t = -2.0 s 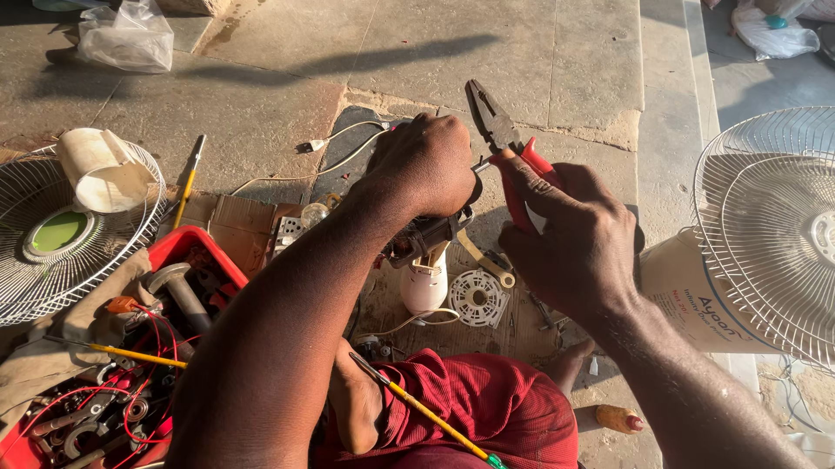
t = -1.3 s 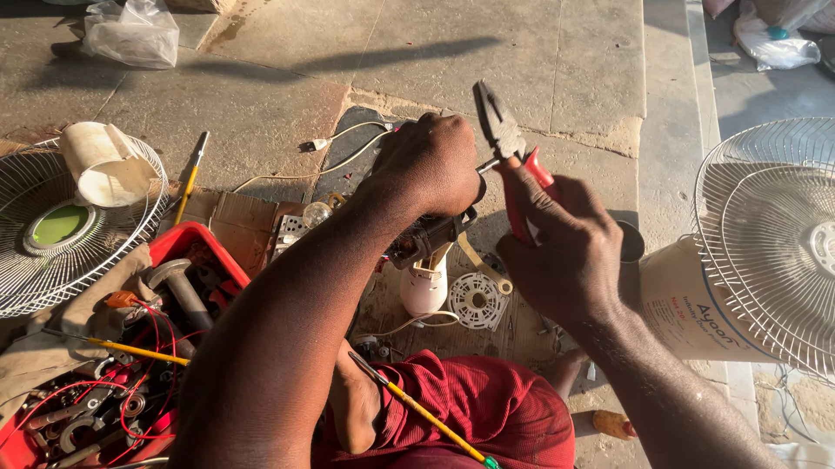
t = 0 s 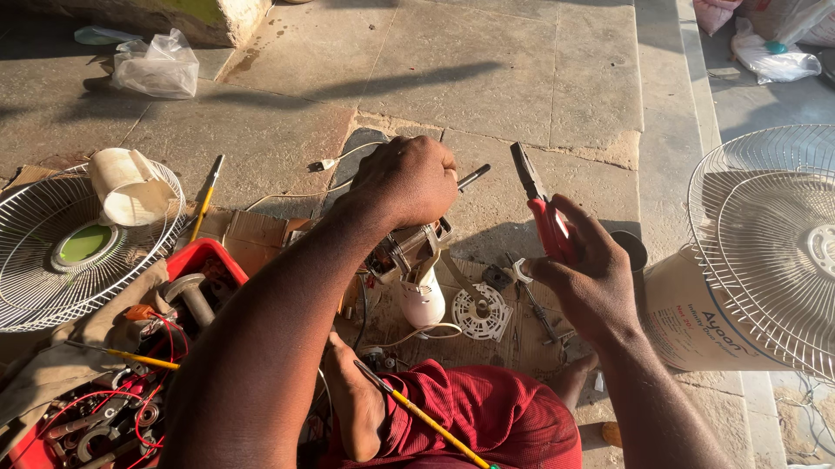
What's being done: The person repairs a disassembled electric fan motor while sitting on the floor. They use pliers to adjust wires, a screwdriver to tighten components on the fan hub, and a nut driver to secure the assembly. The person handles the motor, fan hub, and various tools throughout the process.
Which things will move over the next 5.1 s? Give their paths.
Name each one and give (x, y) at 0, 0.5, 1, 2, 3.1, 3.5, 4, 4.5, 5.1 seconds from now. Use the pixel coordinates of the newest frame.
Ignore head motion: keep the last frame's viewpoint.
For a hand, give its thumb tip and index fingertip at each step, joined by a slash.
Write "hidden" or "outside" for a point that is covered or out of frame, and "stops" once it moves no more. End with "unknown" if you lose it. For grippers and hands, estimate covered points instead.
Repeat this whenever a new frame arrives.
red-handled pliers: (541, 208) (523, 207) (490, 200) (472, 196) (493, 204) (492, 209) (541, 393) (530, 446) (530, 446)
metal fan motor on white stand: (411, 228) (410, 232) (409, 234) (412, 234) (426, 239) (427, 238) (433, 222) (430, 226) (448, 229)
left hand: (446, 180)/(447, 188) (438, 197)/(448, 176) (429, 196)/(423, 142) (430, 189)/(409, 134) (452, 200)/(430, 104) (454, 202)/(428, 104) (470, 189)/(449, 119) (466, 192)/(438, 198) (490, 205)/(470, 198)
right hand: (528, 267)/(559, 199) (511, 272)/(533, 198) (494, 268)/(498, 191) (491, 260)/(484, 190) (511, 267)/(515, 193) (506, 267)/(511, 196) (547, 426)/(535, 388) (568, 363)/(562, 341) (517, 243)/(506, 251)

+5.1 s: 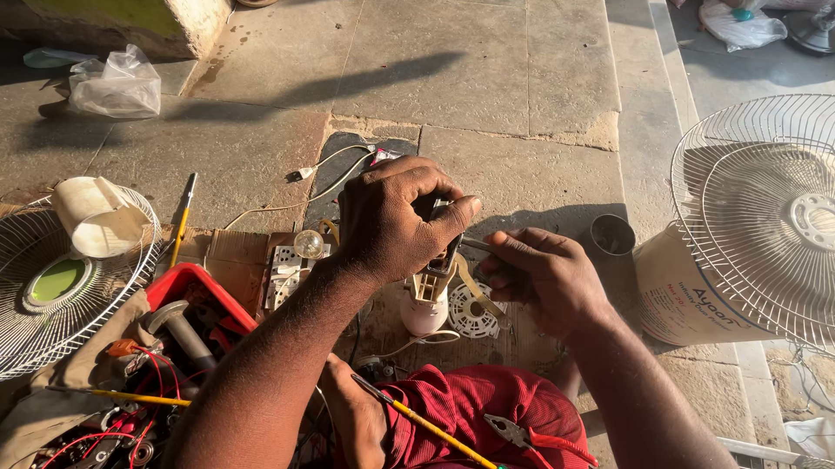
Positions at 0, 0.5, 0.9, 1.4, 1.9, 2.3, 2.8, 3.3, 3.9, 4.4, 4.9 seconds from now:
right hand: (504, 239)/(494, 248) (477, 275)/(491, 236) (490, 263)/(496, 242) (550, 213)/(518, 228) (537, 238)/(519, 282) (511, 277)/(514, 246) (518, 256)/(512, 272) (522, 266)/(524, 250) (522, 269)/(523, 255) (531, 244)/(515, 275) (527, 247)/(516, 274)

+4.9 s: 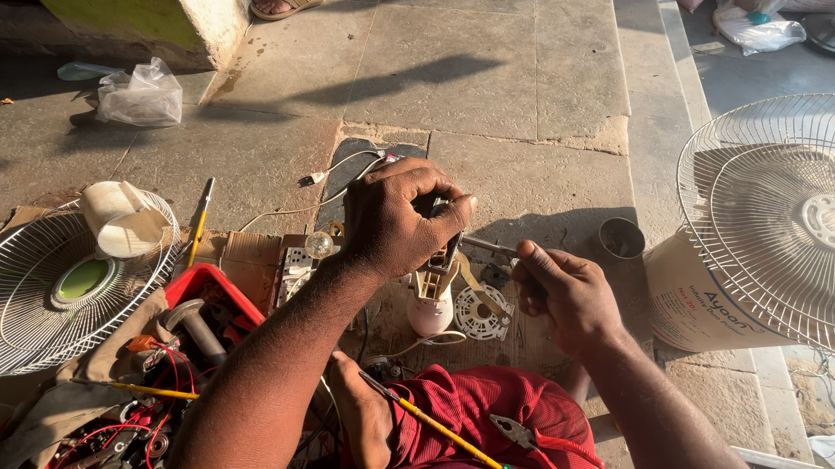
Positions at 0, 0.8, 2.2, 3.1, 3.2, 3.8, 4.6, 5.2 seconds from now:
metal fan motor on white stand: (436, 232) (436, 225) (462, 234) (485, 261) (492, 272) (519, 272) (507, 296) (492, 299)
white power plug with cord: hidden hidden hidden (330, 280) (330, 284) (281, 298) (288, 299) (289, 305)
left hand: (468, 207)/(449, 199) (474, 190)/(448, 192) (332, 305)/(334, 287) (348, 269)/(326, 284) (349, 275)/(336, 286) (290, 295)/(281, 291) (296, 297)/(289, 293) (297, 301)/(293, 301)
right hand: (527, 245)/(517, 272) (473, 310)/(471, 296) (423, 296)/(429, 283) (444, 307)/(446, 299) (450, 314)/(450, 306) (452, 326)/(452, 316) (461, 341)/(461, 330) (458, 347)/(458, 337)

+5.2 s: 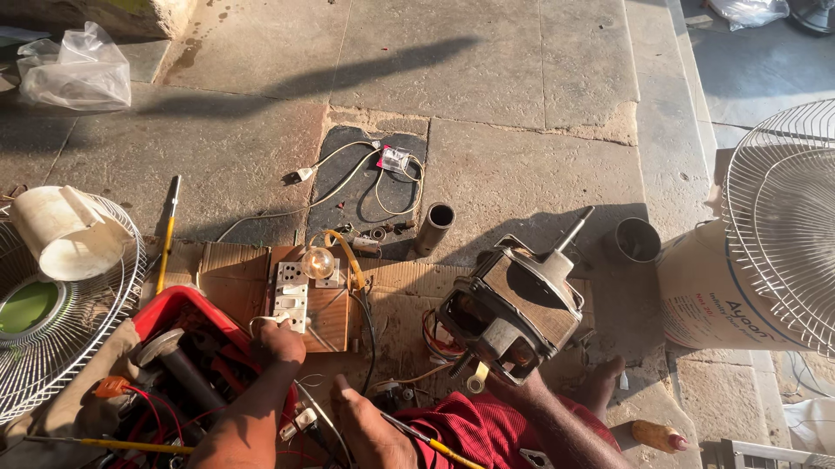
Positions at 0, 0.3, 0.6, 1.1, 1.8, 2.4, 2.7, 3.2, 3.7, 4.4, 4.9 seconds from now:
metal fan motor on white stand: (513, 310) (511, 312) (509, 311) (510, 312) (509, 314) (501, 313) (503, 314) (505, 314) (500, 311) (482, 298) (474, 273)
white power plug with cord: (279, 320) (277, 320) (276, 318) (279, 318) (279, 315) (276, 319) (277, 318) (278, 317) (275, 315) (320, 340) hidden
left hand: (288, 316)/(283, 315) (284, 320)/(280, 315) (287, 322)/(282, 318) (286, 323)/(281, 322) (283, 321)/(276, 317) (275, 314)/(280, 311) (283, 323)/(278, 318) (264, 313)/(272, 316) (284, 317)/(273, 310) (330, 348)/(313, 363) (437, 383)/(425, 362)
right hand: (479, 363)/(477, 352) (478, 364)/(475, 350) (478, 362)/(472, 350) (484, 360)/(474, 350) (479, 361)/(471, 352) (473, 368)/(465, 353) (473, 369)/(466, 357) (478, 368)/(473, 358) (473, 370)/(468, 358) (460, 346)/(459, 334) (455, 333)/(453, 313)

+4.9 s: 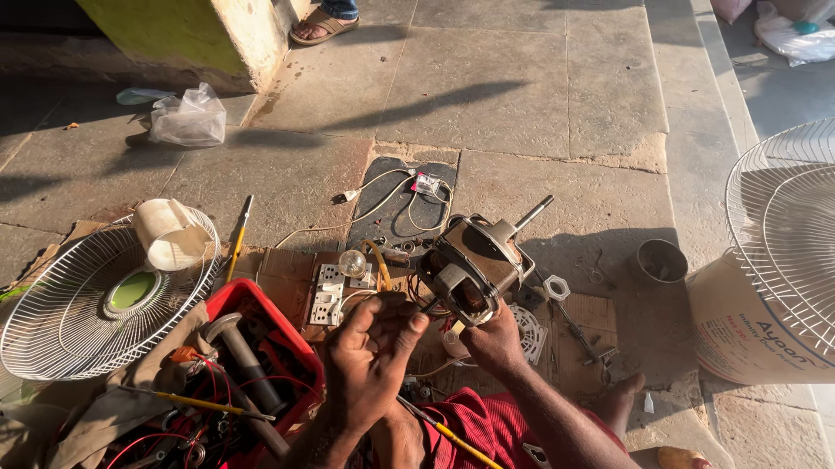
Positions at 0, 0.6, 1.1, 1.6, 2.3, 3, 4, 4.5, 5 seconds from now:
metal fan motor on white stand: (475, 267) (469, 269) (467, 270) (467, 272) (457, 261) (451, 253) (444, 263) (431, 255) (445, 261)
round white slotted motor cover: (526, 335) (526, 335) (526, 335) (526, 335) (526, 335) (526, 335) (505, 328) (536, 321) (599, 310)
left hand: (416, 324)/(411, 310) (425, 319)/(427, 311) (421, 320)/(417, 322) (422, 320)/(418, 320) (401, 295)/(407, 286) (504, 229)/(465, 200) (467, 257)/(451, 223) (464, 239)/(442, 215) (490, 241)/(460, 213)
right hand: (456, 318)/(456, 301) (448, 319)/(457, 300) (446, 321)/(457, 301) (445, 320)/(455, 301) (444, 317)/(455, 296) (442, 334)/(445, 301) (500, 345)/(511, 315) (564, 321)/(553, 303) (641, 321)/(618, 292)

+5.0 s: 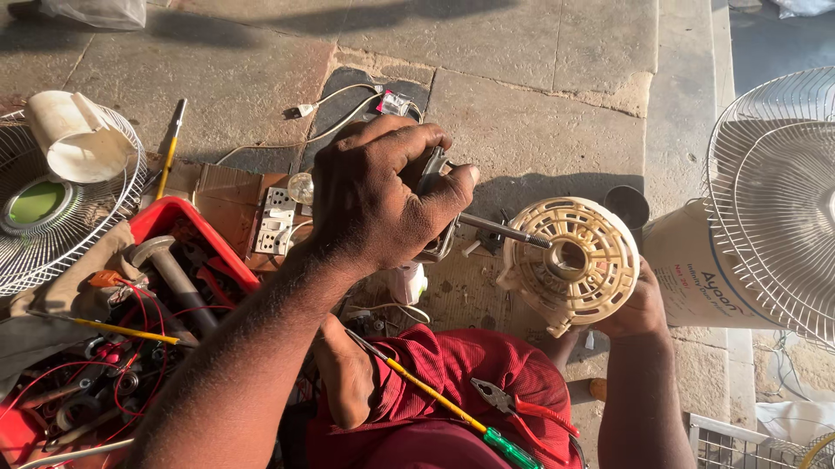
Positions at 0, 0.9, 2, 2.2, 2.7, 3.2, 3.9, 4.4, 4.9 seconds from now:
metal fan motor on white stand: (415, 198) (407, 190) (406, 140) (406, 137) (405, 131) (375, 121) (368, 123) (393, 128) (401, 96)
round white slotted motor cover: (570, 259) (459, 211) (458, 175) (459, 174) (456, 172) (424, 144) (411, 143) (478, 150) (510, 123)
left hand: (468, 178)/(437, 143) (442, 124)/(430, 143) (431, 210)/(424, 125) (429, 207)/(421, 125) (425, 195)/(421, 120) (383, 149)/(379, 82) (370, 149)/(366, 80) (390, 153)/(390, 105) (396, 180)/(381, 94)
right hand: (611, 274)/(593, 242) (474, 258)/(498, 212) (435, 236)/(475, 196) (434, 234)/(474, 193) (436, 235)/(472, 189) (431, 255)/(457, 216) (368, 219)/(442, 140) (447, 259)/(467, 209) (545, 277)/(545, 270)

